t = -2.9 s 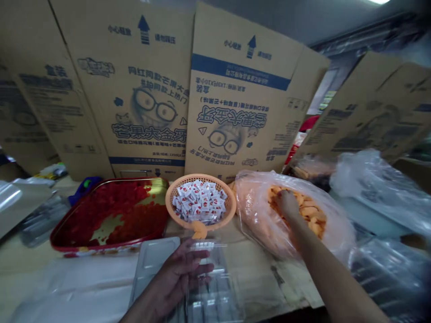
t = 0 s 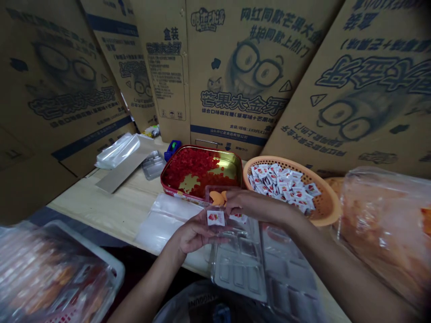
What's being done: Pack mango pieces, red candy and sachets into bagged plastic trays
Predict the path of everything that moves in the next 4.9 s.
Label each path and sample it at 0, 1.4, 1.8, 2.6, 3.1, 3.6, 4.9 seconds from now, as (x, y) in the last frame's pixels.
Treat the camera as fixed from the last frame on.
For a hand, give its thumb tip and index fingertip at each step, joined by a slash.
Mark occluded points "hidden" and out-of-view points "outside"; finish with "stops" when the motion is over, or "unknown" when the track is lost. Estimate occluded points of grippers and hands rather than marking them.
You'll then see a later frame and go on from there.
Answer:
clear plastic compartment tray: (226, 220) (173, 195) (175, 196) (175, 196) (175, 197) (172, 197) (161, 196)
orange mango piece: (216, 197) (159, 182) (160, 182) (160, 183) (160, 183) (160, 183) (146, 185)
orange mango piece: hidden (167, 179) (169, 179) (169, 179) (169, 180) (169, 180) (157, 181)
white and red sachet: (215, 218) (161, 196) (164, 195) (163, 195) (163, 195) (164, 195) (151, 198)
white and red sachet: hidden (177, 189) (179, 188) (179, 187) (179, 188) (179, 188) (168, 189)
red-orange gummy candy: hidden hidden hidden hidden (185, 201) hidden (176, 203)
left hand: (213, 238)/(220, 210) (163, 208)/(164, 189) (165, 208)/(167, 188) (165, 208)/(166, 187) (165, 209)/(167, 187) (164, 204)/(168, 188) (151, 205)/(152, 189)

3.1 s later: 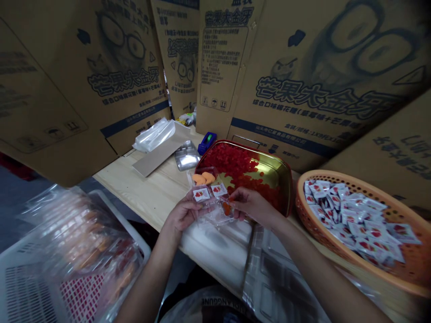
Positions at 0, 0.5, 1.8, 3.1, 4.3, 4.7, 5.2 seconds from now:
clear plastic compartment tray: (213, 198) (209, 197) (197, 194) (218, 204) (231, 219) (230, 218) (282, 228)
clear plastic tray lid: (283, 278) (283, 278) (283, 278) (278, 281) (231, 220) (231, 218) (283, 228)
clear plastic bag: (219, 247) (219, 247) (219, 247) (219, 247) (219, 247) (219, 247) (211, 236)
orange mango piece: (199, 179) (198, 179) (183, 178) (204, 184) (220, 193) (220, 191) (273, 191)
orange mango piece: (209, 178) (209, 178) (194, 176) (217, 182) hidden hidden (291, 197)
white and red sachet: (201, 194) (201, 194) (186, 193) (206, 202) (221, 213) (220, 211) (268, 211)
white and red sachet: (219, 189) (219, 190) (205, 187) (226, 198) (242, 213) (241, 211) (298, 225)
red-orange gummy candy: (227, 208) hidden (212, 205) (234, 221) (248, 238) (248, 236) (300, 259)
red-orange gummy candy: hidden (204, 216) (191, 213) (210, 226) (221, 239) (220, 238) (260, 240)
red gummy candy: hidden hidden (205, 211) (222, 224) (234, 238) (234, 237) (279, 249)
left hand: (201, 209)/(204, 186) (202, 204)/(205, 186) (186, 201)/(188, 184) (205, 211)/(208, 192) (213, 204)/(225, 203) (218, 217)/(221, 201) (230, 218)/(234, 211)
right hand: (227, 202)/(233, 200) (204, 208)/(207, 209) (229, 177)/(225, 179) (281, 230)/(278, 219) (216, 171)/(221, 171) (222, 172)/(226, 169) (293, 210)/(289, 207)

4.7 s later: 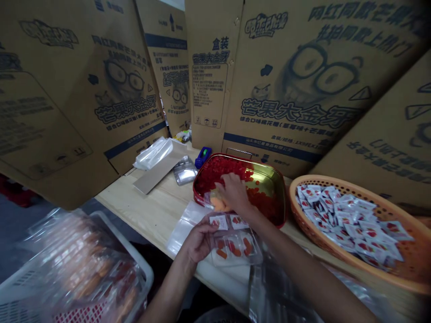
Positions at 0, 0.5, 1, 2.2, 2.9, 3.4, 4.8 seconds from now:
clear plastic compartment tray: (229, 229) (277, 234) (309, 247) (312, 216) (291, 189) (272, 197) (226, 301)
clear plastic tray lid: (229, 229) (279, 236) (316, 252) (329, 224) (317, 199) (290, 206) (227, 315)
clear plastic bag: (199, 238) (210, 247) (214, 250) (221, 250) (230, 253) (230, 246) (225, 295)
orange mango piece: (217, 203) (264, 199) (305, 208) (327, 189) (320, 172) (296, 175) (215, 259)
orange mango piece: hidden (281, 203) (327, 218) (349, 201) (337, 186) (312, 187) (235, 263)
white and red sachet: (218, 223) (262, 219) (294, 229) (302, 201) (287, 177) (265, 186) (208, 294)
white and red sachet: (238, 221) (290, 230) (331, 249) (335, 225) (308, 201) (287, 206) (237, 305)
red-orange gummy candy: (247, 246) (296, 264) (332, 286) (319, 250) (281, 218) (265, 226) hidden
red-orange gummy candy: (221, 250) (258, 248) (284, 259) (279, 218) (258, 186) hidden hidden
red gummy candy: (234, 249) (276, 256) (306, 274) (297, 233) (269, 202) hidden hidden
left hand: (217, 229)/(219, 213) (229, 229)/(233, 221) (219, 234)/(220, 234) (224, 230)/(219, 224) (238, 243)/(225, 226) (234, 239)/(223, 227) (216, 236)/(215, 225)
right hand: (218, 185)/(221, 181) (284, 216)/(280, 213) (326, 232)/(317, 224) (340, 211)/(339, 203) (324, 191)/(323, 184) (301, 197)/(301, 188) (239, 248)/(240, 246)

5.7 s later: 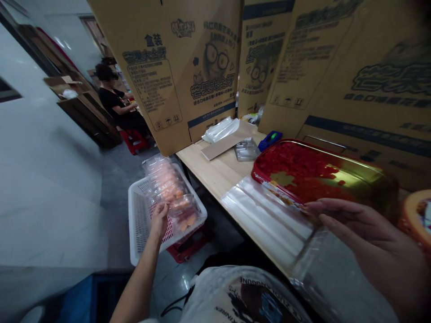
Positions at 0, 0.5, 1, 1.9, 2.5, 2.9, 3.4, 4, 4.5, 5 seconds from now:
right hand: (326, 220)/(323, 205) outside outside outside outside unknown

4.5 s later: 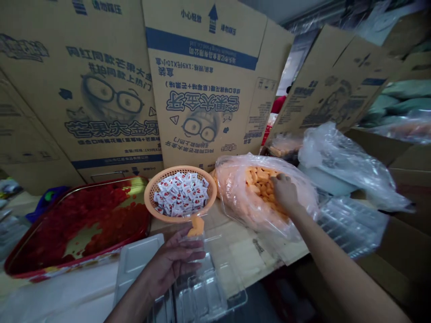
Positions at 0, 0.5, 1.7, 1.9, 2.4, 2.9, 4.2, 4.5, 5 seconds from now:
clear plastic compartment tray: (209, 269) (194, 266) (140, 277) (136, 277) (129, 271) (108, 271) (91, 264) (91, 263) (51, 287)
orange mango piece: (196, 226) (183, 226) (135, 246) (131, 245) (117, 245) (89, 251) (69, 252) (64, 255) (6, 284)
orange mango piece: hidden (226, 193) (157, 231) (145, 237) (132, 235) (105, 240) (82, 238) (78, 239) (31, 264)
white and red sachet: hidden hidden hidden hidden hidden hidden (80, 271) (75, 272) (18, 305)
white and red sachet: hidden hidden hidden hidden hidden hidden (94, 247) (99, 248) (55, 269)
white and red sachet: hidden hidden hidden hidden hidden hidden (100, 233) (108, 229) (145, 202)
left hand: (193, 251)/(191, 228) (180, 254)/(180, 229) (132, 276)/(140, 248) (126, 277)/(132, 251) (111, 285)/(116, 251) (82, 288)/(89, 258) (71, 281)/(74, 251) (71, 282)/(71, 255) (7, 318)/(14, 286)
right hand: (276, 184)/(270, 183) (233, 187)/(234, 183) (140, 247)/(131, 250) (148, 233)/(138, 228) (168, 209)/(164, 206) (175, 206)/(176, 203) (92, 235)/(96, 243) (104, 234)/(104, 232) (138, 209)/(139, 200)

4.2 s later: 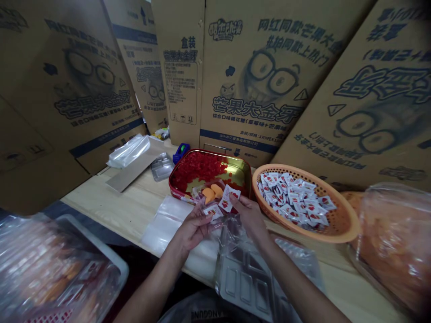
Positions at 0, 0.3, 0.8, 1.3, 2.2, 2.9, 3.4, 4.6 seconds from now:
clear plastic compartment tray: (219, 213) (217, 211) (194, 210) (189, 203) (187, 201) (186, 200) (185, 202) (182, 200)
orange mango piece: (208, 195) (205, 195) (179, 193) (175, 189) (175, 188) (173, 188) (172, 188) (168, 188)
orange mango piece: (217, 190) (213, 190) (188, 189) (184, 185) (183, 184) (181, 184) (180, 184) (176, 183)
white and red sachet: (213, 213) (209, 211) (182, 208) (177, 204) (177, 202) (176, 201) (174, 202) (170, 202)
white and red sachet: (226, 203) (224, 205) (198, 200) (192, 196) (192, 194) (190, 194) (189, 195) (185, 193)
white and red sachet: (232, 195) (233, 194) (261, 188) hidden hidden hidden hidden hidden
left hand: (212, 217)/(207, 195) (210, 217)/(205, 197) (181, 212)/(179, 196) (177, 206)/(176, 192) (176, 204)/(176, 192) (175, 203)/(175, 192) (172, 204)/(171, 192) (168, 203)/(168, 192)
right hand: (231, 194)/(224, 199) (233, 197)/(227, 194) (254, 190)/(253, 182) (233, 201)/(232, 200) (198, 199)/(199, 199) (208, 209)/(207, 210) (199, 192)/(196, 197) (225, 201)/(224, 198)

